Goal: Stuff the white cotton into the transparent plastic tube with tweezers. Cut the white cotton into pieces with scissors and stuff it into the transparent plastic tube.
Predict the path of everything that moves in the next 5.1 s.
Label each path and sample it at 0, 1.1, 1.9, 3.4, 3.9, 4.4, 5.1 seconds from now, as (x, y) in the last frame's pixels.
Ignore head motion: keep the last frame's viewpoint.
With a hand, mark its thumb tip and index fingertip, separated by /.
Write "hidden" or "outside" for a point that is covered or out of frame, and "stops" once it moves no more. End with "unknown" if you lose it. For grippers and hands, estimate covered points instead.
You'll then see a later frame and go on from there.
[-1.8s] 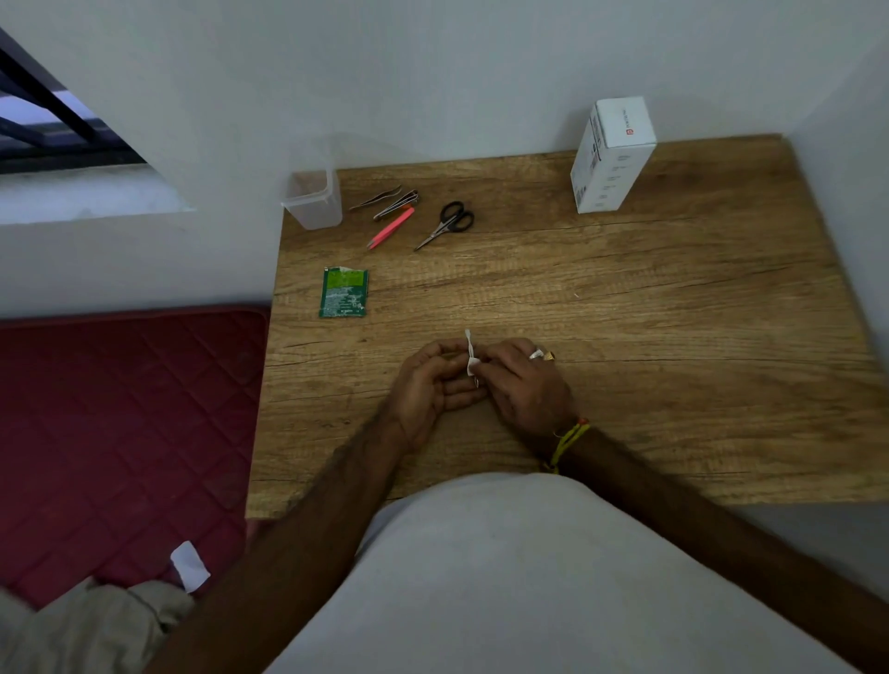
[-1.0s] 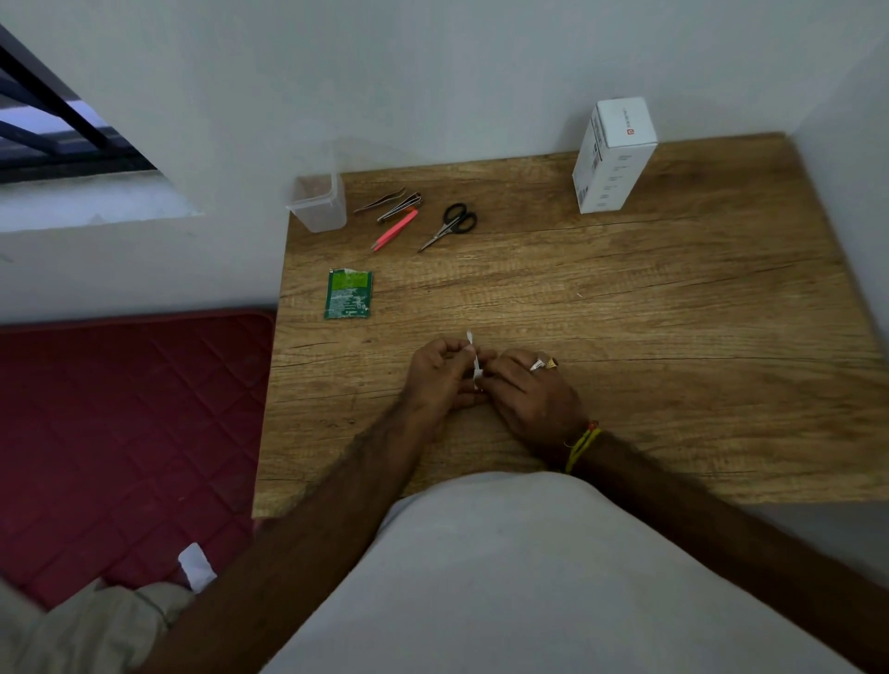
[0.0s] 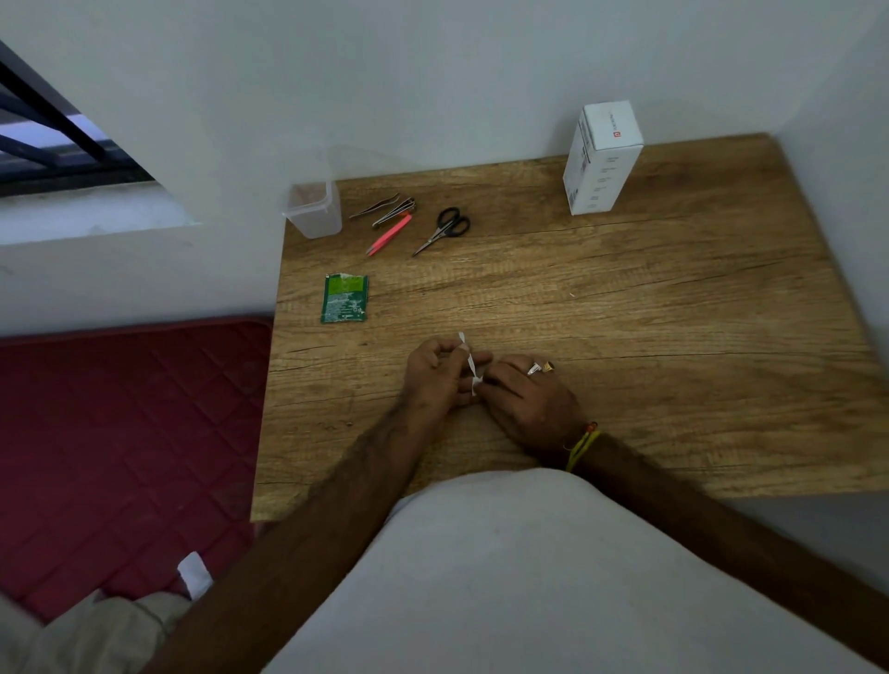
small black-handled scissors: (442, 231) (442, 231) (442, 231) (442, 231) (442, 231) (456, 242) (453, 350)
small white cotton pad: (478, 379) (477, 369) (474, 307) (467, 283) (470, 282) (473, 279) (515, 320)
left hand: (465, 345)/(466, 349) (468, 350)/(470, 352) (466, 353)/(458, 346) (338, 188)/(330, 175) unknown
right hand: (486, 389)/(482, 381) (484, 378)/(480, 367) (485, 309)/(480, 306) (476, 284)/(473, 286) (478, 283)/(477, 285) (482, 281)/(478, 282) (520, 320)/(516, 313)

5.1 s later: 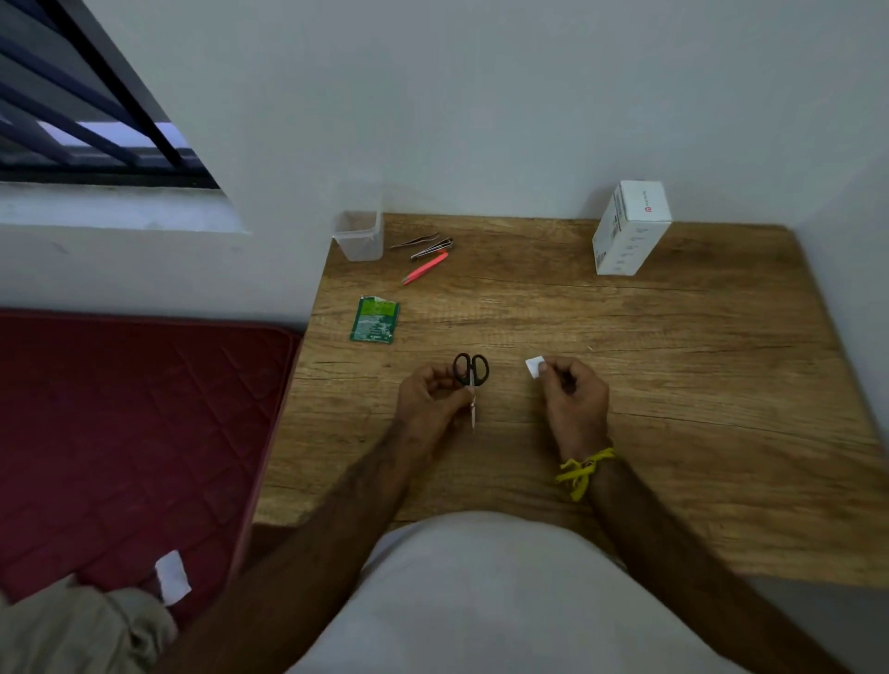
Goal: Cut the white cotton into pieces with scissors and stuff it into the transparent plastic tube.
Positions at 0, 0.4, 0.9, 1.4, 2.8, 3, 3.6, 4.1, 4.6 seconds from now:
small black-handled scissors: (472, 385) (473, 375) (491, 397) (493, 394) (482, 405) (482, 403) (481, 404) (488, 401) (481, 404)
small white cotton pad: (535, 366) (515, 373) (539, 357) (532, 364) (484, 364) (482, 362) (484, 368) (495, 351) (485, 372)
left hand: (476, 391)/(463, 375) (484, 384)/(472, 371) (496, 403)/(492, 401) (504, 402)/(490, 397) (497, 417)/(485, 404) stops
right hand: (539, 367)/(537, 360) (521, 373)/(515, 370) (547, 357)/(544, 353) (539, 366)/(536, 363) (496, 374)/(492, 363) (495, 370)/(490, 362) (498, 378)/(491, 366) (512, 352)/(505, 346) (496, 381)/(492, 375)

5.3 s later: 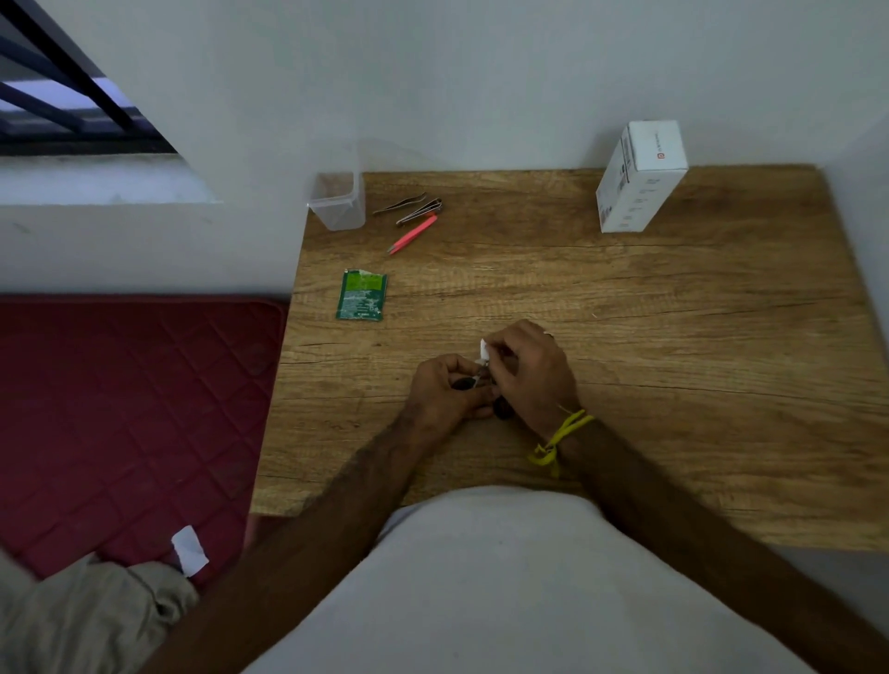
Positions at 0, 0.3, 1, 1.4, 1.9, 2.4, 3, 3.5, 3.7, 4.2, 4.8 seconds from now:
small white cotton pad: (483, 350) (482, 357) (477, 344) (481, 355) (478, 364) (483, 372) (484, 369) (494, 381) (509, 386) (487, 385) (492, 399)
left hand: (499, 394)/(489, 379) (497, 395)/(479, 370) (495, 395)/(477, 375) (494, 396)/(477, 380) (496, 397)/(476, 377) (496, 401)/(482, 365) (487, 393)/(489, 368) (476, 378)/(485, 370) stops
right hand: (489, 345)/(490, 350) (493, 356)/(493, 352) (492, 349)/(488, 345) (490, 356)/(491, 359) (495, 363)/(491, 363) (500, 376)/(496, 372) (501, 375)/(494, 374) (515, 382)/(511, 383) (515, 383)/(512, 384) (496, 388)/(494, 388) (505, 402)/(502, 400)

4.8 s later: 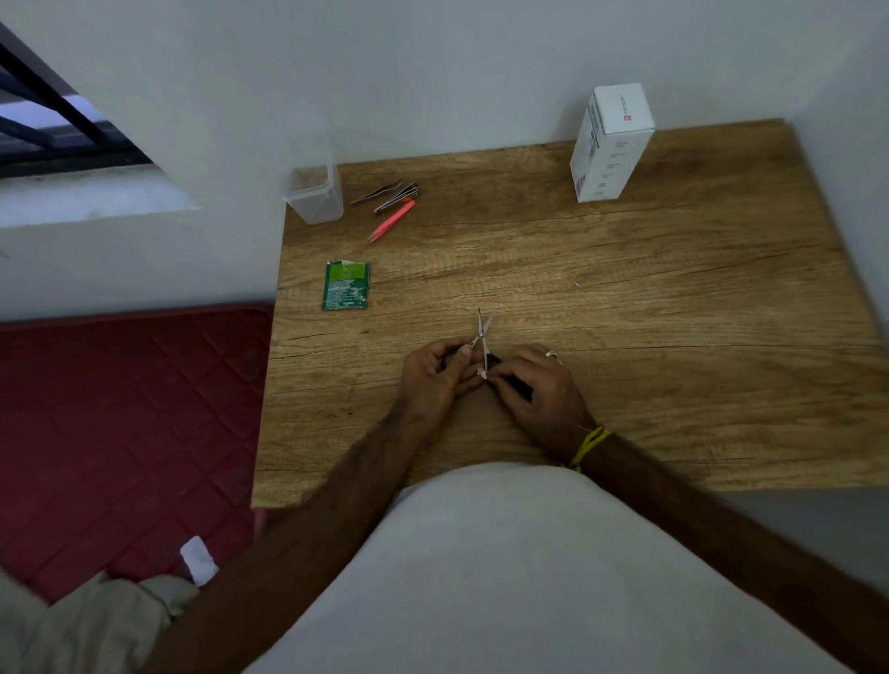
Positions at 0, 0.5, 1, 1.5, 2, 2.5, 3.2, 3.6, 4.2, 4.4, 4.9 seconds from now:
small white cotton pad: (483, 374) (495, 374) (493, 358) (478, 354) (476, 343) (490, 327) (483, 322) (487, 315) (476, 331) (466, 341) (466, 348)
left hand: (466, 351)/(475, 342) (467, 350)/(476, 341) (468, 350)/(475, 341) (467, 352)/(476, 343) (466, 352)/(475, 343) (467, 348)/(473, 337) (469, 352)/(475, 342) (469, 353)/(474, 343) (467, 343)/(479, 337) (452, 311)/(471, 324) (465, 329)/(463, 326)
right hand: (496, 376)/(493, 374) (506, 379)/(505, 378) (504, 363)/(500, 360) (492, 355)/(489, 354) (488, 346)/(485, 343) (501, 331)/(501, 326) (496, 320)/(493, 322) (498, 316)/(495, 317) (488, 330)/(483, 328) (481, 336)/(472, 333) (481, 345)/(481, 346)

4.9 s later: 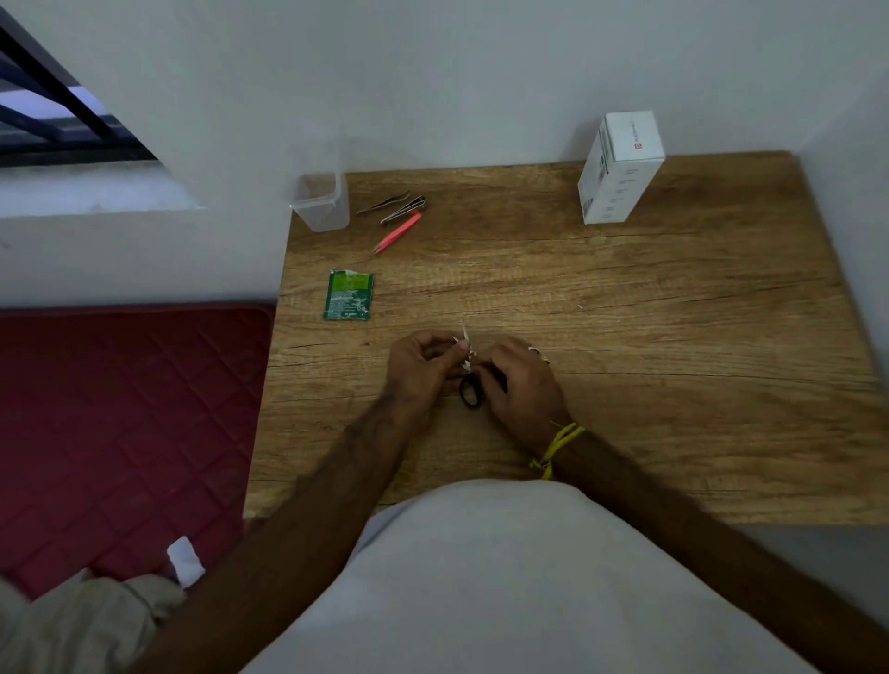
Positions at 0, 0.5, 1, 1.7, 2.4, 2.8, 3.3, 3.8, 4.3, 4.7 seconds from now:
small white cotton pad: (467, 367) (464, 368) (463, 374) (457, 385) (465, 406) (470, 392) (465, 395) (461, 376) (460, 375) hidden
right hand: (481, 365)/(481, 365) (477, 366)/(475, 362) (474, 375)/(474, 376) (466, 388)/(465, 387) (473, 411)/(475, 409) (484, 399)/(481, 395) (473, 392)/(473, 391) (470, 384)/(471, 380) (468, 390)/(460, 384) (464, 385)/(458, 385)

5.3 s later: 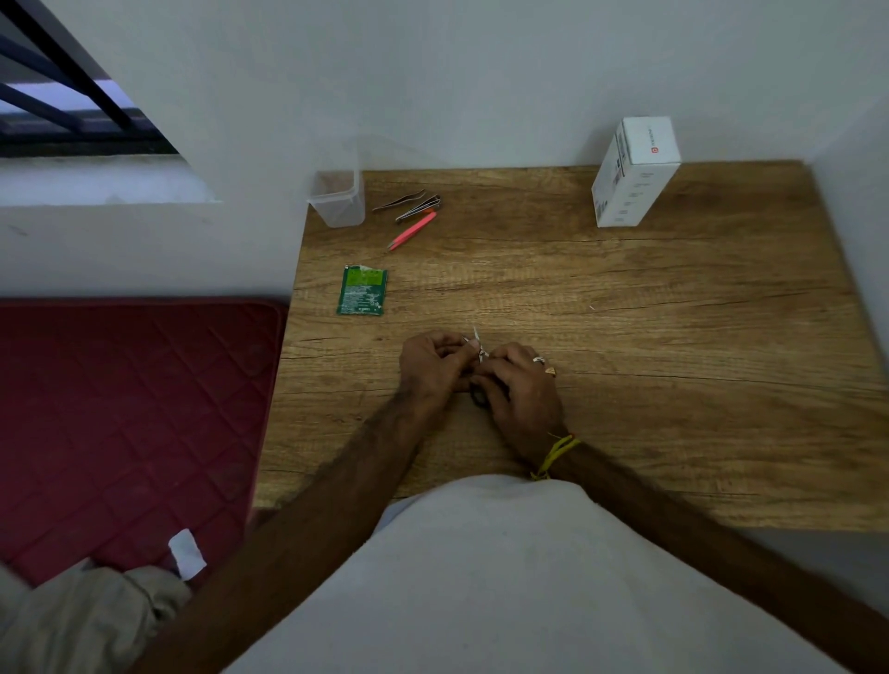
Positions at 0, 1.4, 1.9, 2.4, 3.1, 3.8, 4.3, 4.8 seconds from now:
small black-handled scissors: (482, 361) (483, 364) (472, 381) (487, 383) stops
small white cotton pad: hidden hidden (508, 343) (492, 348) (485, 352) (487, 341) (485, 361) (487, 357)
left hand: (475, 346)/(473, 347) (470, 341)/(479, 336) (480, 358)/(495, 344) (488, 378)/(478, 361) (489, 378)/(483, 365) (492, 379)/(486, 368) (494, 379)/(474, 351) (495, 379)/(486, 350)
right hand: (480, 377)/(477, 376) (519, 334)/(517, 335) (508, 352)/(514, 334) (496, 349)/(497, 346) (487, 349)/(492, 349) (487, 339)/(497, 341) (486, 355)/(496, 358) (489, 355)/(497, 359)

